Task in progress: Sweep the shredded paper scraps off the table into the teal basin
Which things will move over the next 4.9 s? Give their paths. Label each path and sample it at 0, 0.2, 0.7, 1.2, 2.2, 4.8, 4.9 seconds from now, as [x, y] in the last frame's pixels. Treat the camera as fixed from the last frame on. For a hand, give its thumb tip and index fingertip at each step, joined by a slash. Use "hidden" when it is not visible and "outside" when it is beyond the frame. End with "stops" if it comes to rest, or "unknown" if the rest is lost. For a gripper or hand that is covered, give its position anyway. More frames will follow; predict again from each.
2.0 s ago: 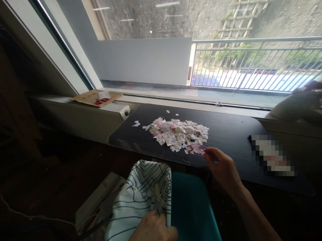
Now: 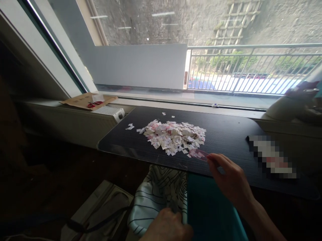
pink transparent protractor: [198, 155] [195, 156] [194, 151] [187, 162] [184, 164] [207, 152] [207, 152]
right hand: [210, 162]/[207, 158] [207, 163]/[204, 159] [203, 157]/[199, 154] [199, 165]/[195, 163] [196, 169]/[193, 168] [218, 157]/[213, 155] [218, 157]/[213, 155]

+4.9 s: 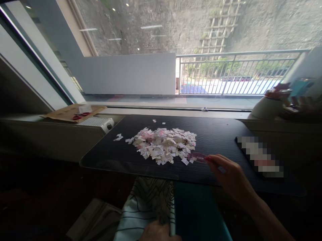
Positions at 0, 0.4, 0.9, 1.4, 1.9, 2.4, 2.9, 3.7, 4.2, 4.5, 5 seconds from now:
pink transparent protractor: [198, 158] [195, 160] [179, 165] [173, 164] [180, 155] [179, 162] [176, 162] [178, 156] [176, 155] [179, 157] [182, 159]
teal plastic basin: hidden hidden hidden [206, 215] [204, 214] [206, 215] [206, 216] [194, 217] [191, 218] [190, 216] [189, 217]
bin with striped white liner: hidden hidden hidden [156, 210] [154, 210] [154, 211] [155, 211] [142, 209] [139, 210] stops
right hand: [208, 163]/[204, 161] [205, 165]/[200, 162] [191, 170]/[185, 168] [185, 169]/[180, 167] [191, 161]/[187, 159] [190, 164]/[186, 162] [187, 166]/[183, 164] [187, 162]/[184, 159] [187, 160]/[183, 158] [189, 161]/[185, 160] [193, 163]/[188, 161]

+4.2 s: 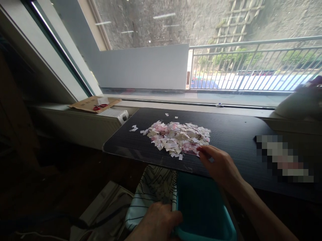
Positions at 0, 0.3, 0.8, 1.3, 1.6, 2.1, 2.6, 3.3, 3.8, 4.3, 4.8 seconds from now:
pink transparent protractor: [190, 148] [194, 150] [197, 153] [201, 160] [204, 163] [196, 156] [188, 159] [189, 155] [194, 154] [199, 155] [189, 155]
teal plastic basin: [203, 208] [201, 206] [200, 207] [199, 207] [200, 206] [217, 213] [216, 211] [216, 211] [215, 212] [216, 212] [197, 208]
bin with striped white liner: [153, 194] [152, 194] [152, 194] [150, 194] [151, 193] [166, 196] [166, 198] [166, 196] [166, 196] [166, 197] [148, 195]
small white paper scrap: [181, 157] [181, 157] [181, 157] [181, 157] [181, 157] [181, 157] [178, 164] hidden hidden hidden hidden
left hand: outside/[176, 232] outside/[175, 230] outside/[175, 232] [172, 239]/[172, 231] [173, 240]/[174, 232] outside outside/[185, 240] outside/[185, 240] outside outside outside/[168, 239]
right hand: [202, 154]/[197, 152] [204, 154]/[199, 153] [209, 157]/[203, 155] [217, 165]/[210, 164] [220, 171]/[213, 170] [209, 162]/[203, 160] [201, 164]/[196, 162] [202, 160]/[197, 158] [206, 158]/[202, 155] [209, 160]/[205, 157] [201, 159]/[195, 157]

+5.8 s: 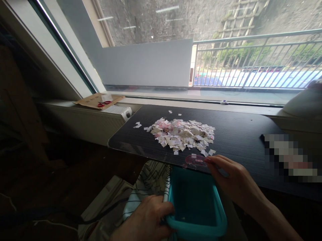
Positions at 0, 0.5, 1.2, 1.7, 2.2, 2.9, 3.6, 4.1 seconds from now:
pink transparent protractor: [195, 161] [194, 161] [200, 161] [193, 163] [185, 154] [180, 163] [223, 154] [230, 152]
teal plastic basin: [195, 201] [195, 202] [223, 218] [216, 213] [212, 210] [212, 216] [209, 207] [209, 207]
bin with striped white liner: [149, 189] [149, 189] [172, 192] [169, 189] [167, 188] [167, 190] [163, 189] [163, 190]
left hand: [171, 231]/[170, 226] [171, 231]/[171, 226] outside/[192, 233] outside/[190, 229] [193, 240]/[189, 226] [191, 236]/[187, 225] [181, 232]/[182, 227] [180, 231]/[182, 228]
right hand: [209, 165]/[204, 162] [208, 167]/[202, 165] [217, 167]/[209, 163] [206, 170]/[200, 167] [196, 159]/[191, 157] [192, 169]/[187, 167] [237, 161]/[231, 157] [242, 160]/[236, 155]

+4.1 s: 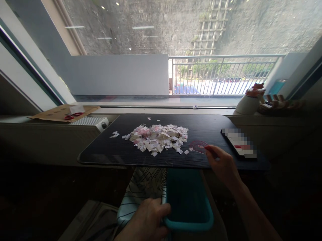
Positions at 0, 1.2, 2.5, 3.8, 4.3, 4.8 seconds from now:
pink transparent protractor: [199, 147] [193, 154] [201, 145] [190, 150] [191, 147] [198, 147]
teal plastic basin: [187, 199] [217, 208] [214, 206] stops
bin with striped white liner: [144, 194] [169, 191] [166, 190] stops
small white paper scrap: [191, 149] [191, 149] [191, 149] [181, 154] [182, 154] [188, 152]
left hand: [162, 230]/[163, 226] outside/[189, 232] [195, 238]/[187, 224] [193, 238]/[185, 224] [194, 240]/[187, 225] [195, 240]/[187, 225]
right hand: [207, 152]/[204, 149] [204, 159]/[199, 157] [209, 150]/[206, 147] [199, 152]/[195, 151] [199, 150]/[196, 147] [205, 151]/[202, 148]

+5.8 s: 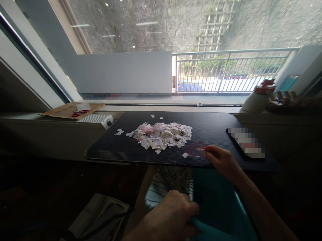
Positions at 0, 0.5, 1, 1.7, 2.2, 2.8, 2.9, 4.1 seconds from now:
pink transparent protractor: [198, 151] [200, 152] [198, 158] [196, 156] [195, 144] [187, 145] [187, 144] [178, 158]
teal plastic basin: [218, 206] [219, 206] [220, 206] [220, 206] [202, 200] [194, 199] [193, 199] [205, 201]
bin with striped white liner: [170, 187] [171, 187] [171, 188] [170, 188] [153, 188] [148, 189] [148, 189] [158, 187]
small white paper scrap: [185, 155] [189, 159] [186, 162] hidden hidden hidden hidden hidden
left hand: [198, 238]/[190, 221] [199, 239]/[190, 221] [199, 238]/[191, 221] [199, 240]/[191, 222] [181, 228]/[174, 216] [171, 227]/[168, 219] [172, 227]/[168, 219] [188, 230]/[180, 214]
right hand: [206, 151]/[203, 149] [208, 153]/[204, 151] [209, 157]/[205, 155] [205, 157]/[201, 156] [204, 149]/[202, 146] [195, 149]/[193, 146] [195, 149]/[193, 146] [187, 159]/[184, 157]

